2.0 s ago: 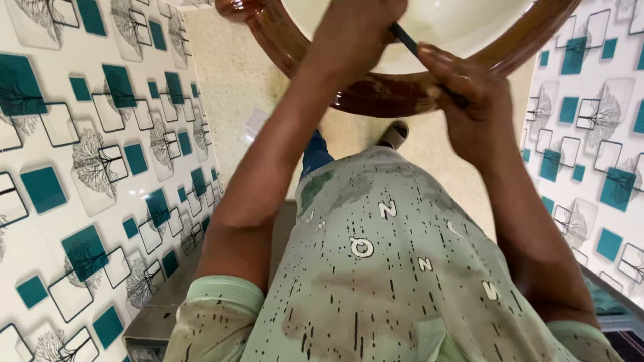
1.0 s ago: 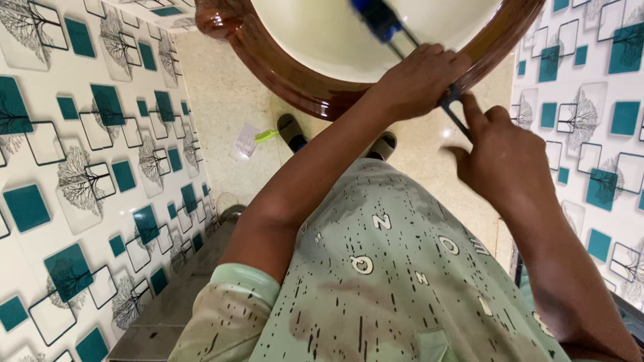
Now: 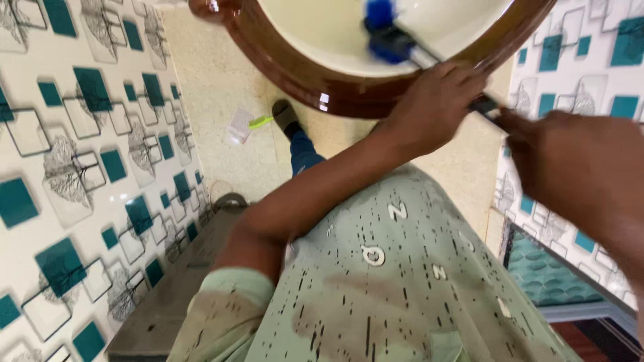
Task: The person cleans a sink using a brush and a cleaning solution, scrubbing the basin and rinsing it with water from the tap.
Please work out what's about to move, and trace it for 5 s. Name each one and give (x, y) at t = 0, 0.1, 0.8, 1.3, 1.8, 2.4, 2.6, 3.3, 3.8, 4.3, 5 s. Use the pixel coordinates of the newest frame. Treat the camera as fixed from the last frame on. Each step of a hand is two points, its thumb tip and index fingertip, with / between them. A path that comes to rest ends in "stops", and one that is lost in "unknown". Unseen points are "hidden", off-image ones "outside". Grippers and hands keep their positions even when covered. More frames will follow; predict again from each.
black long-handled brush with blue bristles: (448, 76) (394, 87) (438, 48) (460, 68) (386, 77) (407, 50) (422, 31) (489, 3) outside outside (482, 7)
left hand: (462, 106)/(485, 77) (414, 109)/(435, 88) (463, 66)/(458, 54) (471, 75)/(475, 50) (399, 88)/(392, 63) (413, 66)/(417, 47) (418, 38)/(426, 12) (498, 21)/outside outside (533, 12)/outside (487, 37)/(481, 18)
right hand: (515, 144)/(510, 119) (461, 155)/(448, 124) (498, 103)/(496, 83) (508, 130)/(544, 108) (400, 167)/(409, 140) (450, 102)/(466, 109) (422, 94)/(452, 91) (468, 81)/(486, 100) (485, 54)/(515, 82) outside/(579, 63) (537, 34)/(527, 73)

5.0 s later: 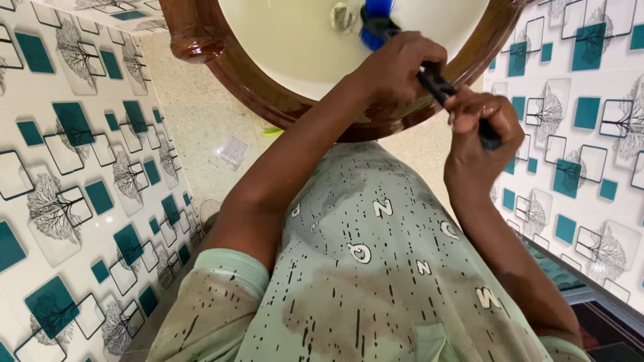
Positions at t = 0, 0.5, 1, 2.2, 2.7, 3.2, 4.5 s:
black long-handled brush with blue bristles: (423, 70) (389, 51) outside (312, 64) (223, 63) (151, 47) (251, 99)
left hand: (435, 89)/(426, 74) (419, 51)/(396, 47) outside (292, 105)/(289, 93) (259, 126)/(230, 126) (142, 51)/(140, 77) (231, 109)/(223, 115)
right hand: (464, 103)/(464, 129) (418, 75)/(424, 94) outside (302, 64)/(309, 57) (209, 56)/(212, 65) (136, 18)/(163, 50) (243, 117)/(230, 91)

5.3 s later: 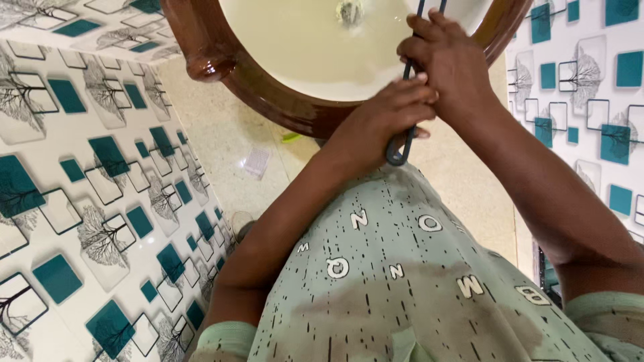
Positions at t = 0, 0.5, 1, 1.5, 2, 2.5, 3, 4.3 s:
black long-handled brush with blue bristles: (415, 55) (420, 74) (458, 57) (496, 37) (511, 20) outside outside (520, 75)
left hand: (432, 136)/(431, 115) (454, 121)/(447, 100) (478, 113)/(480, 96) (527, 101)/(539, 76) (573, 32)/(574, 9) outside outside (540, 66)/(539, 31)
right hand: (413, 68)/(412, 55) (404, 76)/(407, 67) (444, 46)/(450, 42) (461, 44)/(465, 30) (602, 65)/outside outside outside (576, 83)/(574, 77)

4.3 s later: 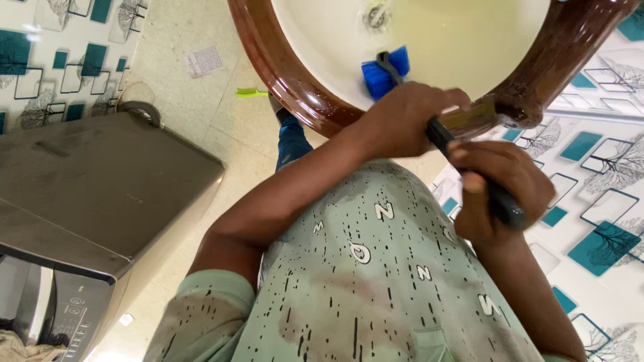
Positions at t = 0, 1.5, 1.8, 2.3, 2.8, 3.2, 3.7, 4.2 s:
black long-handled brush with blue bristles: (431, 126) (404, 22) (382, 43) (455, 60) (468, 27) (511, 74) (561, 95) (551, 89)
left hand: (451, 137)/(468, 107) outside (385, 50)/(399, 41) (477, 55)/(506, 43) (498, 38)/outside (546, 107)/(581, 81) (593, 113)/(620, 98) (582, 110)/(618, 90)
right hand: (452, 153)/(456, 149) (410, 114)/(401, 89) (384, 144)/(385, 131) (459, 153)/(464, 149) (510, 117)/(512, 110) (569, 128)/(570, 126) (630, 158)/(630, 151) (625, 155)/(620, 151)

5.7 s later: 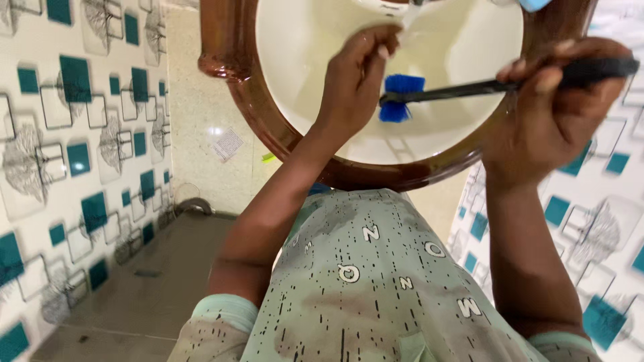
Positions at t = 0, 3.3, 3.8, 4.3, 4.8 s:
black long-handled brush with blue bristles: (483, 87) (459, 82) (347, 99) (331, 100) (371, 149)
right hand: (533, 65)/(548, 56) (477, 102)/(500, 95) (373, 150)/(372, 142) (370, 164)/(365, 165) (391, 200)/(403, 205)

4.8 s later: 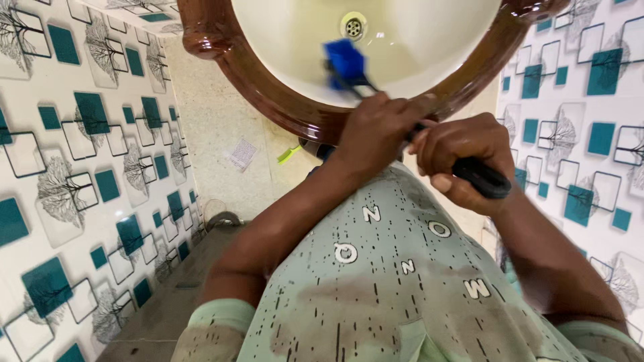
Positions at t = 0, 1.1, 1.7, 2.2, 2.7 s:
black long-handled brush with blue bristles: (402, 119) (330, 98) (365, 113) (331, 107) (359, 107)
left hand: (419, 122)/(433, 93) (363, 90)/(346, 91) (394, 110)/(379, 107) (365, 109)/(350, 106) (378, 112)/(364, 107)
right hand: (445, 170)/(455, 174) (361, 160)/(361, 150) (381, 159)/(379, 146) (378, 147)/(365, 127) (413, 142)/(392, 128)

